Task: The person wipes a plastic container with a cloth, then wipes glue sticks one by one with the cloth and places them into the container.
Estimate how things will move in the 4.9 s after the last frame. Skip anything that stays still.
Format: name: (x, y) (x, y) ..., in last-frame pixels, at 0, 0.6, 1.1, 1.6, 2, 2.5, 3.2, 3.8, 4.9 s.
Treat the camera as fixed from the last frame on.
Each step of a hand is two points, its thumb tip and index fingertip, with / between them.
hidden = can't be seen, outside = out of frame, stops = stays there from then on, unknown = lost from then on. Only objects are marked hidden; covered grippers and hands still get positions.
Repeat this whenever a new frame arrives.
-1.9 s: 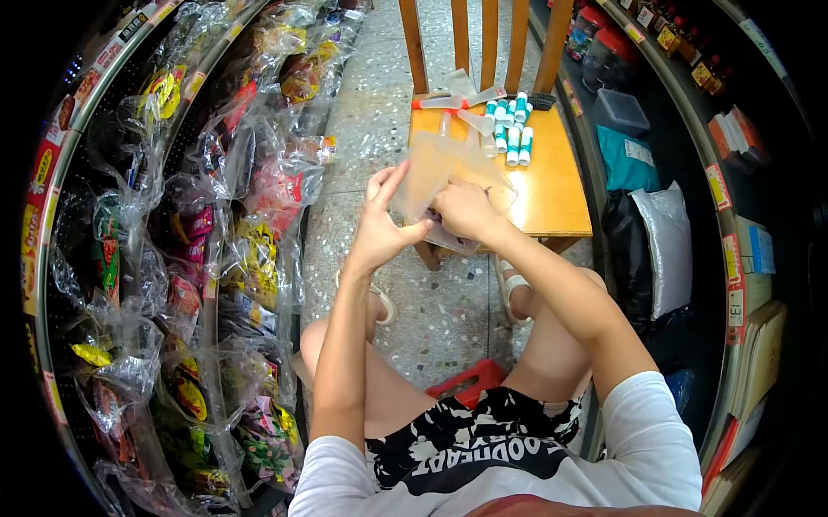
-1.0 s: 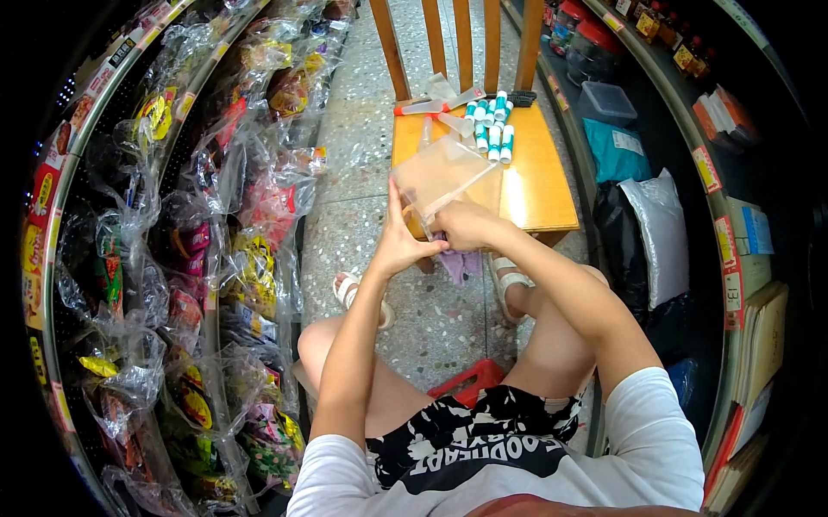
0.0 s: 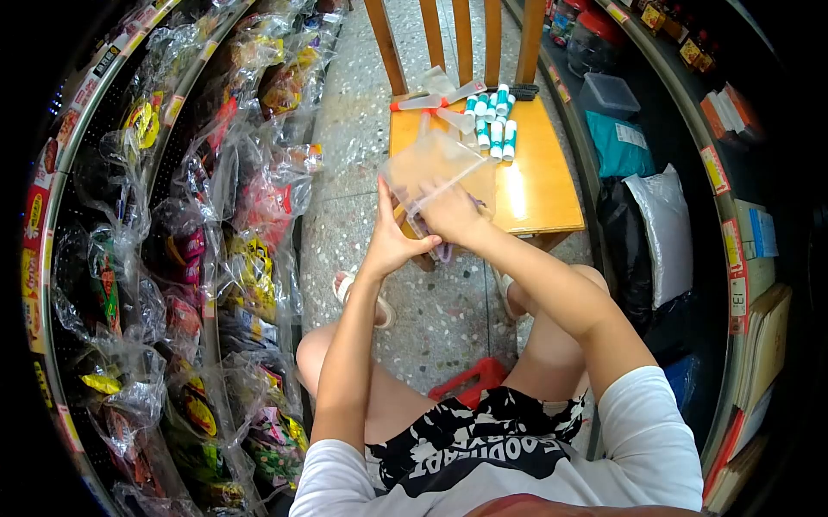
clear plastic container: (436, 185) (426, 185) (417, 175) (429, 181) (424, 185) (408, 194) (439, 194) (435, 197) (383, 170)
purple cloth: (446, 246) (510, 285) (447, 232) (453, 246) (510, 288) (460, 189) (470, 218) (475, 207) (530, 195)
left hand: (440, 241)/(376, 176) (437, 232)/(370, 167) (425, 230)/(358, 166) (443, 241)/(373, 177) (432, 230)/(366, 175) (401, 188)/(352, 169) (458, 199)/(404, 154) (448, 185)/(397, 152) (334, 152)/(336, 157)
right hand: (429, 215)/(424, 204) (481, 271)/(465, 279) (445, 205)/(433, 182) (424, 219)/(414, 215) (483, 280)/(463, 288) (472, 174)/(463, 136) (425, 230)/(408, 220) (487, 215)/(479, 202) (526, 181)/(515, 159)

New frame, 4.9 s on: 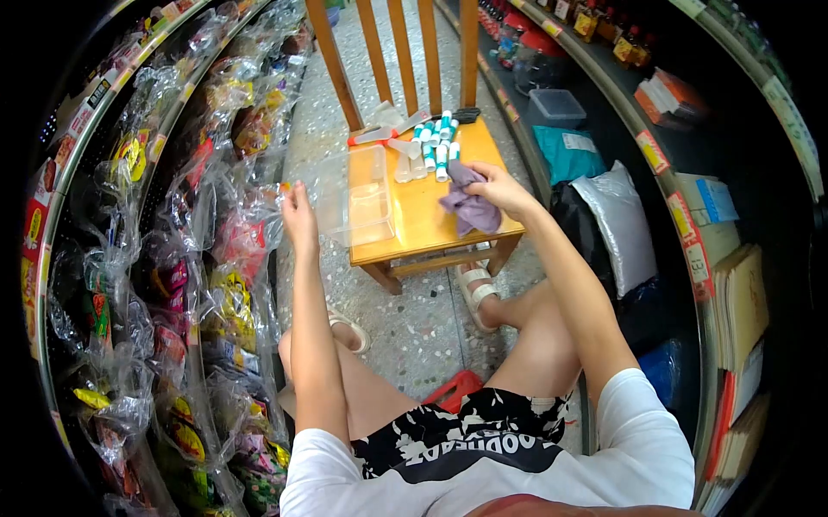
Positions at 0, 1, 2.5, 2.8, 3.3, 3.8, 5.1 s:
purple cloth: (470, 203) (489, 260) (533, 190) (510, 175) (450, 185) (470, 194) (482, 188)
teal and white glue stick: (454, 155) (454, 155) (469, 165) (482, 195) (442, 208) (447, 192) (467, 207)
left hand: (298, 183)/(301, 189) (462, 218)/(480, 221) (466, 177)/(455, 175) (472, 191)/(476, 199) (451, 214)/(420, 179) (464, 217)/(429, 167) (482, 242)/(455, 176)
right hand: (464, 191)/(453, 174) (519, 256)/(518, 261) (546, 173)/(541, 166) (513, 171)/(519, 156) (448, 190)/(446, 176) (462, 197)/(458, 175) (478, 187)/(467, 169)

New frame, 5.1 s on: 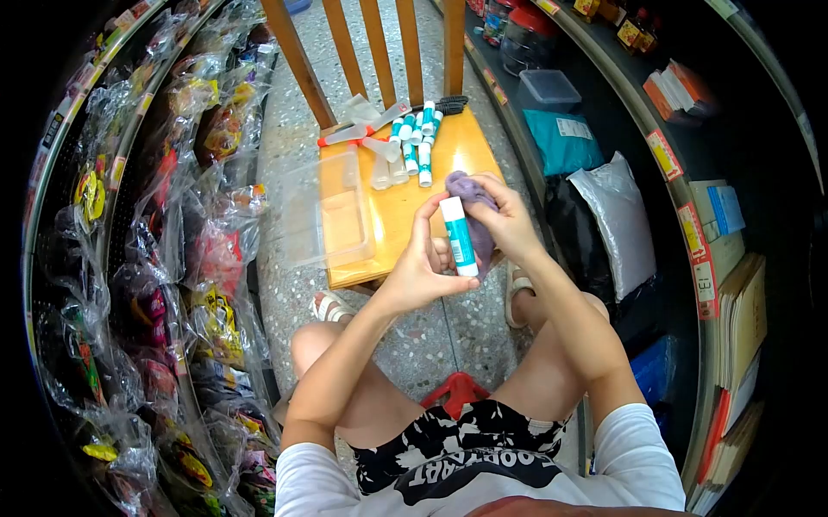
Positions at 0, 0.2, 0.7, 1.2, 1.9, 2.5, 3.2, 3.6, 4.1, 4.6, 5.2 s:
purple cloth: (475, 209) (478, 230) (468, 226) (465, 211) (464, 219) (453, 217) (464, 212) (440, 212) (478, 202) (467, 243) (475, 219)
teal and white glue stick: (458, 237) (443, 226) (451, 242) (445, 227) (443, 231) (435, 209) (443, 222) (429, 229) (445, 227) (440, 246) (440, 222)
left hand: (476, 281)/(441, 196) (461, 270)/(420, 186) (458, 281)/(435, 199) (445, 257)/(435, 204) (441, 248)/(443, 213) (428, 231)/(439, 201) (433, 243)/(442, 211) (415, 221)/(432, 209) (433, 234)/(445, 218) (445, 253)/(448, 233) (446, 237)/(444, 209)
right hand: (469, 208)/(457, 186) (479, 240)/(461, 218) (467, 226)/(450, 205) (461, 197)/(451, 178) (461, 211)/(450, 193) (462, 231)/(452, 211) (463, 193)/(456, 172) (447, 226)/(435, 205) (479, 189)/(476, 168) (460, 240)/(446, 226) (476, 204)/(462, 182)

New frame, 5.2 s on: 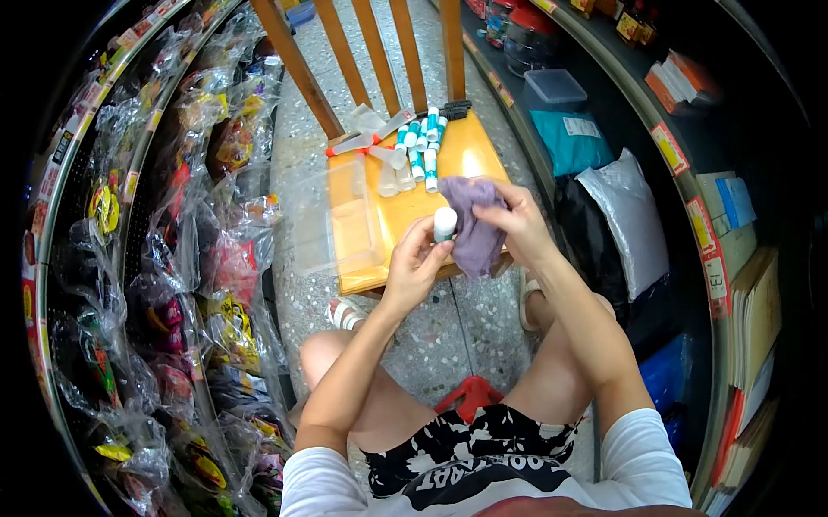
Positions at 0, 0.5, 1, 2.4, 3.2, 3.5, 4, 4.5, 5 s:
purple cloth: (476, 224) (465, 230) (445, 242) (427, 249) (431, 251) (434, 252) (476, 255) (514, 233) (499, 222)
teal and white glue stick: (444, 227) (437, 223) (400, 213) (337, 194) (357, 181) stops
teal and white glue stick: (431, 171) (431, 171) (431, 171) (431, 171) (431, 171) (431, 171) (431, 171) (432, 167) (459, 190)
left hand: (449, 242)/(447, 214) (443, 240)/(443, 214) (409, 225)/(400, 202) (343, 202)/(338, 195) (362, 197)/(356, 190) (352, 196)/(342, 184) (440, 186)/(434, 176) (442, 182)/(426, 190) (444, 203)/(453, 211)
right hand: (476, 208)/(462, 187) (456, 198)/(448, 185) (435, 231)/(427, 211) (401, 232)/(395, 223) (405, 238)/(398, 226) (407, 238)/(401, 227) (446, 224)/(447, 215) (497, 223)/(495, 217) (493, 192)/(490, 173)

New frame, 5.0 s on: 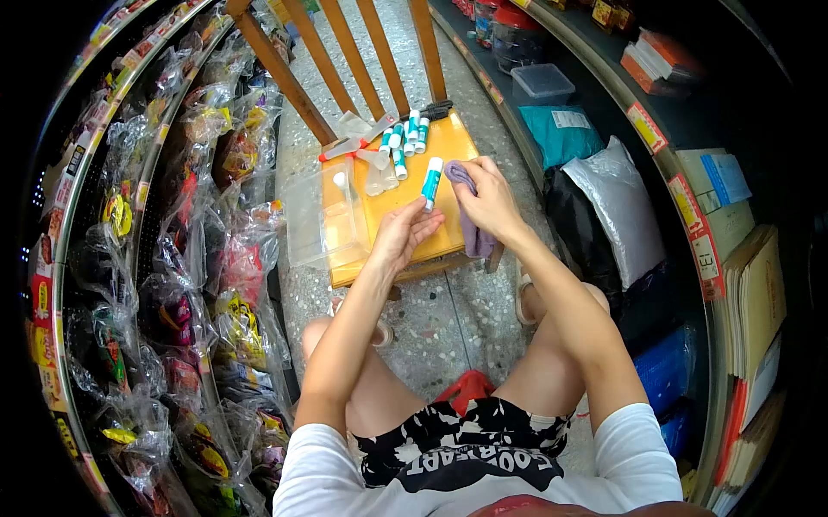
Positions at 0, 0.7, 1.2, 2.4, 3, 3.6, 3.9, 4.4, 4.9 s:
purple cloth: (468, 211) (399, 219) (402, 211) (389, 225) (406, 223) (413, 205) (413, 205) (411, 201) (410, 214)
teal and white glue stick: (431, 184) (399, 189) (388, 217) (387, 185) (396, 202) (401, 217) (399, 214) (398, 199) (397, 206)
left hand: (416, 196)/(427, 204) (384, 221)/(399, 219) (381, 235)/(394, 235) (388, 220)/(382, 206) (397, 231)/(386, 215) (407, 240)/(391, 224) (407, 241)/(389, 222) (402, 223)/(395, 203) (400, 229)/(396, 209)
right hand: (460, 182)/(457, 165) (410, 217)/(392, 202) (410, 201)/(393, 181) (397, 223)/(379, 207) (419, 215)/(396, 197) (420, 210)/(403, 188) (410, 212)/(402, 195) (405, 206)/(398, 186) (419, 213)/(396, 196)

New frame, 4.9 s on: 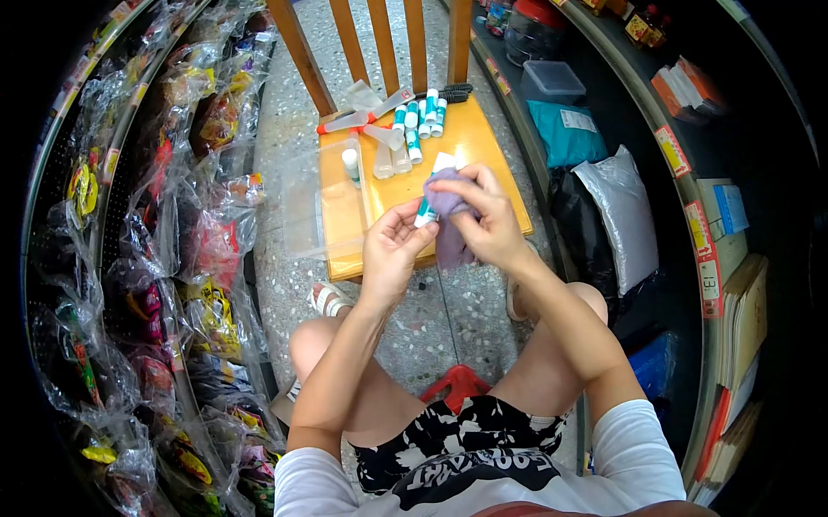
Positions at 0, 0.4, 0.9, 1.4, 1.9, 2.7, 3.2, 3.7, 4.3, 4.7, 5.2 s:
purple cloth: (450, 211) (454, 197) (452, 199) (468, 200) (446, 192) (460, 226) (447, 230) (447, 237) (445, 238) (456, 239) (439, 232)
teal and white glue stick: (431, 198) (433, 210) (430, 213) (441, 204) (420, 209) (432, 220) (419, 225) (425, 235) (428, 231) (431, 228) (400, 216)
left hand: (435, 225)/(427, 201) (439, 232)/(429, 206) (434, 235)/(423, 210) (443, 229)/(431, 200) (424, 221)/(424, 203) (434, 243)/(427, 220) (427, 239)/(419, 216) (425, 246)/(422, 222) (430, 245)/(428, 220) (435, 241)/(430, 212) (416, 227)/(408, 205)
right hand: (459, 210)/(437, 188) (458, 203)/(446, 179) (450, 208)/(443, 183) (465, 183)/(462, 160) (436, 216)/(429, 188) (448, 192)/(440, 180) (442, 223)/(425, 198) (433, 223)/(426, 214) (437, 241)/(428, 222) (445, 204)/(437, 193) (427, 229)/(419, 208)

